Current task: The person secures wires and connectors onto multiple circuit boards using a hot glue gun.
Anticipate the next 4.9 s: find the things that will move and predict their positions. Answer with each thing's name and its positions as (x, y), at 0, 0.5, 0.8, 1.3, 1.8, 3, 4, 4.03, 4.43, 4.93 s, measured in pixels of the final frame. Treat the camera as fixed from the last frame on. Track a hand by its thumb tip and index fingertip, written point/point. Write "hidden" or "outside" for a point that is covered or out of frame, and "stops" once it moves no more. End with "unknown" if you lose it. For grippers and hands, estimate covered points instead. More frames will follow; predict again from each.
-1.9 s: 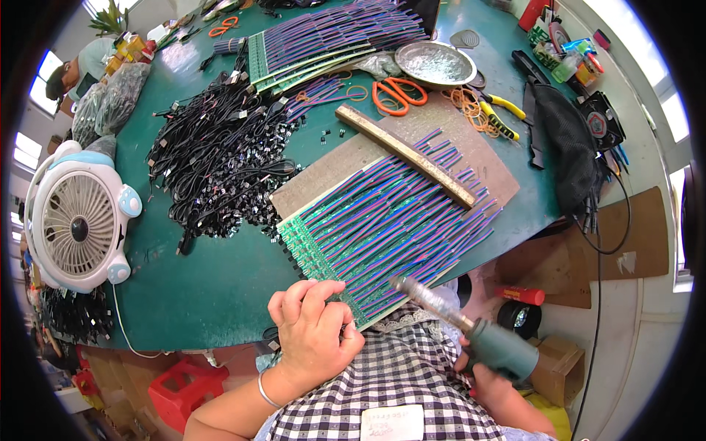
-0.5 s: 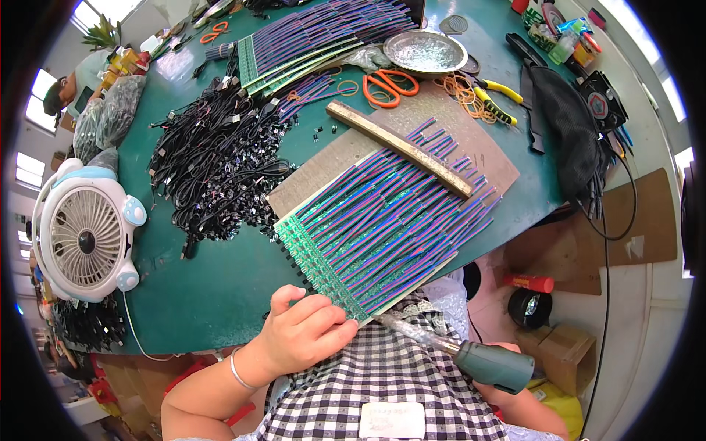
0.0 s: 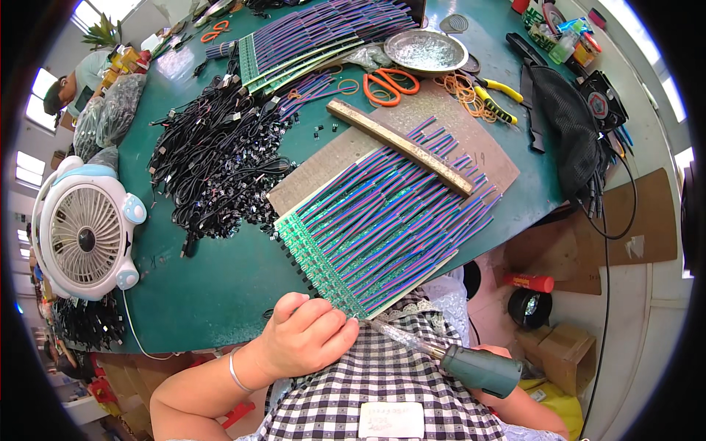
green soldering gun: (472, 365) (470, 365) (467, 365) (477, 359) (474, 356) (490, 321) (499, 325) (500, 326) (489, 349) (480, 353)
left hand: (342, 330)/(349, 327) (345, 331)/(348, 327) (345, 332)/(350, 327) (344, 331)/(348, 328) (343, 329)/(349, 326) (323, 329)/(325, 324) (328, 317)/(331, 312) (332, 322)/(335, 318) (340, 318)/(338, 315) (341, 319)/(339, 316)
right hand: (457, 385)/(461, 354) (455, 381)/(459, 357) (451, 385)/(456, 360) (470, 372)/(456, 344) (473, 363)/(456, 339) (472, 343)/(467, 318) (476, 355)/(481, 311) (476, 357)/(481, 313) (466, 372)/(463, 365) (456, 373)/(458, 361)

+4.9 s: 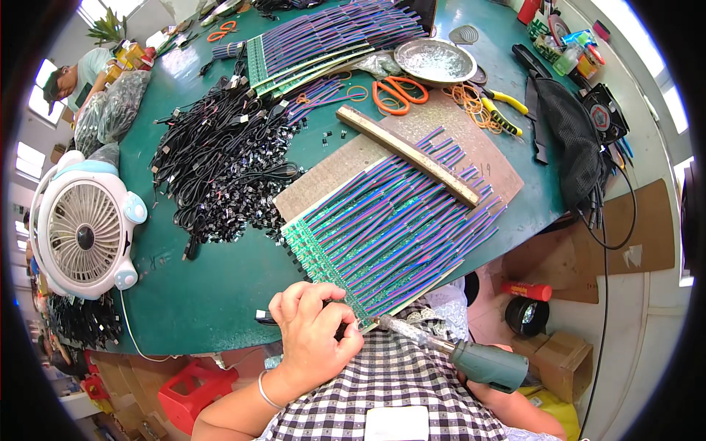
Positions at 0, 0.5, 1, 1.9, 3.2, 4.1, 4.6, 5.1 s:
green soldering gun: (480, 361) (400, 275) (381, 282) (389, 260) (394, 273) (486, 355) (479, 367) (470, 367)
black USB cable: (289, 322) (305, 329) (309, 327) (301, 326) (303, 326) (288, 324) stops
right hand: (457, 381)/(459, 368) (379, 328)/(375, 303) (362, 334)/(361, 314) (369, 323)/(366, 311) (367, 328)/(369, 311) (460, 370)/(459, 344) (457, 386)/(457, 369) (456, 385)/(454, 365)

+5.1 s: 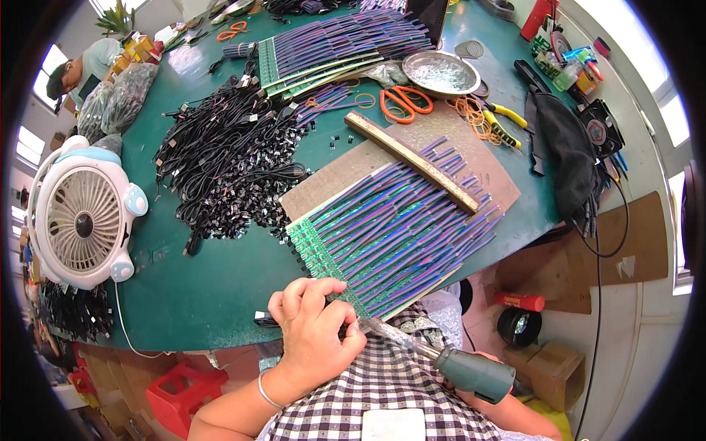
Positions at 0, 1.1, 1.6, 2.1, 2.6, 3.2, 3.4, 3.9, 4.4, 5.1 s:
green soldering gun: (466, 369) (476, 359) (472, 361) (467, 362) (479, 357) (488, 324) (490, 321) (491, 319) (489, 317) (483, 330)
black USB cable: (287, 323) (288, 326) (291, 329) (291, 328) (292, 328) (303, 329) (315, 334) stops
black USB cable: hidden hidden hidden hidden hidden hidden hidden hidden (184, 193) (276, 304)
left hand: (345, 328)/(345, 326) (345, 330)/(351, 326) (346, 328)/(352, 324) (347, 328)/(350, 325) (344, 327)/(351, 327) (341, 337)/(337, 328) (233, 243)/(231, 243) (205, 191)/(205, 193) (175, 188)/(180, 191) (320, 316)/(324, 306)
right hand: (451, 387)/(450, 367) (451, 382)/(450, 365) (446, 384)/(448, 366) (446, 382)/(443, 367) (451, 380)/(449, 360) (465, 355)/(456, 321) (470, 350)/(460, 321) (471, 350)/(464, 318) (470, 347)/(469, 312) (464, 357)/(460, 320)

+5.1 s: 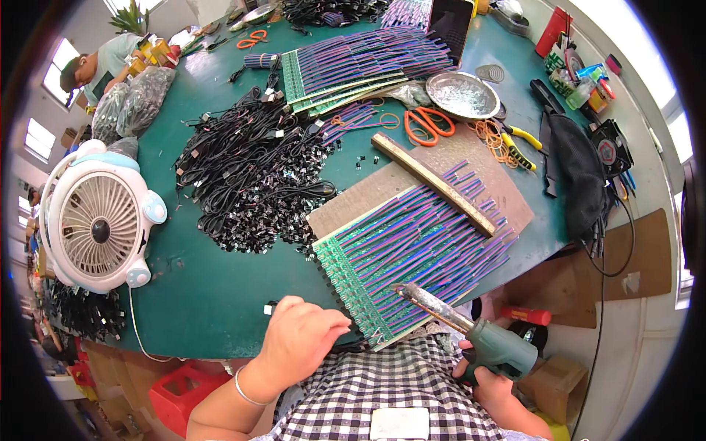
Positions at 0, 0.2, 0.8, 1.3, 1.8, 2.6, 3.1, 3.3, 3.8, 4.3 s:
green soldering gun: (493, 344) (490, 352) (478, 369) (474, 370) (479, 367) (478, 371) (473, 374) (481, 372) (474, 373) (508, 343)
black USB cable: (298, 318) (301, 327) (305, 327) (306, 324) (306, 323) (306, 327) (306, 327) (306, 327) (309, 328) (313, 328)
left hand: (340, 330)/(345, 320) (349, 329)/(352, 325) (348, 333)/(358, 325) (351, 328)/(359, 324) (352, 328)/(361, 322) (356, 331)/(359, 327) stops
right hand: (475, 369)/(472, 334) (471, 377)/(469, 347) (457, 393)/(457, 374) (453, 390)/(451, 372) (453, 387)/(451, 371) (457, 393)/(456, 376) (453, 394)/(453, 376) (458, 390)/(457, 375) (455, 391)/(455, 373) (491, 368)/(489, 335)

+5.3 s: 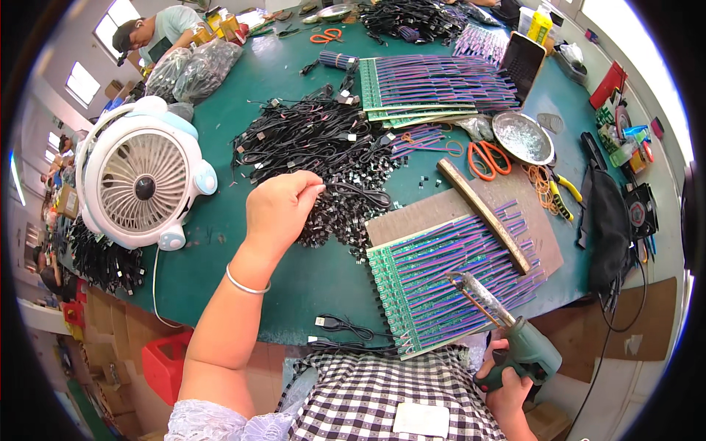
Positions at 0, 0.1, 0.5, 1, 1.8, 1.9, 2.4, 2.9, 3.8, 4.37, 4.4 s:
green soldering gun: (526, 345) (525, 343) (523, 348) (510, 360) (447, 310) (433, 302) (434, 295) (426, 299) (445, 312) (482, 393) (479, 392)
black USB cable: hidden hidden (283, 168) (340, 297) (363, 324) (361, 323) (363, 324) (362, 323) (344, 317) (346, 310) (347, 310)
left hand: (323, 194)/(319, 188) (315, 182)/(314, 176) (262, 143)/(258, 123) (376, 317)/(381, 313) (394, 340)/(390, 337) (391, 335)/(388, 335) (394, 343)/(391, 343) (391, 346)/(390, 343) (371, 335)/(375, 333) (385, 329)/(387, 324) (385, 329)/(387, 324)
right hand: (503, 370)/(503, 343) (504, 366)/(502, 343) (503, 368)/(509, 342) (483, 386)/(491, 349) (413, 350)/(418, 325) (407, 347)/(411, 322) (406, 340)/(409, 329) (406, 339)/(415, 321) (415, 346)/(426, 326) (457, 405)/(465, 384) (453, 406)/(462, 387)

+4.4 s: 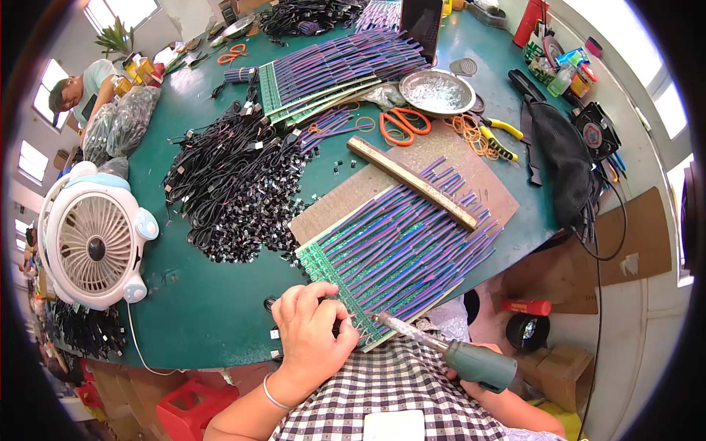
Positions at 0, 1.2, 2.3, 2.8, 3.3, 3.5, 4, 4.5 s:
green soldering gun: (471, 361) (472, 358) (471, 360) (465, 362) (487, 347) (498, 328) (493, 316) (494, 315)
black USB cable: (298, 315) (296, 315) (301, 312) (301, 313) (299, 312) (303, 313) (300, 334) (300, 334)
left hand: (343, 324)/(341, 318) (344, 325)/(342, 323) (339, 332)/(350, 327) (339, 334)/(350, 328) (341, 334)/(351, 327) (345, 335)/(357, 325) (302, 323)/(291, 302) (229, 194)/(226, 194)
right hand: (448, 382)/(450, 360) (444, 366)/(454, 345) (451, 378)/(454, 362) (444, 382)/(448, 363) (460, 370)/(463, 347) (486, 354)/(478, 327) (484, 336)/(471, 318) (485, 333)/(483, 305)

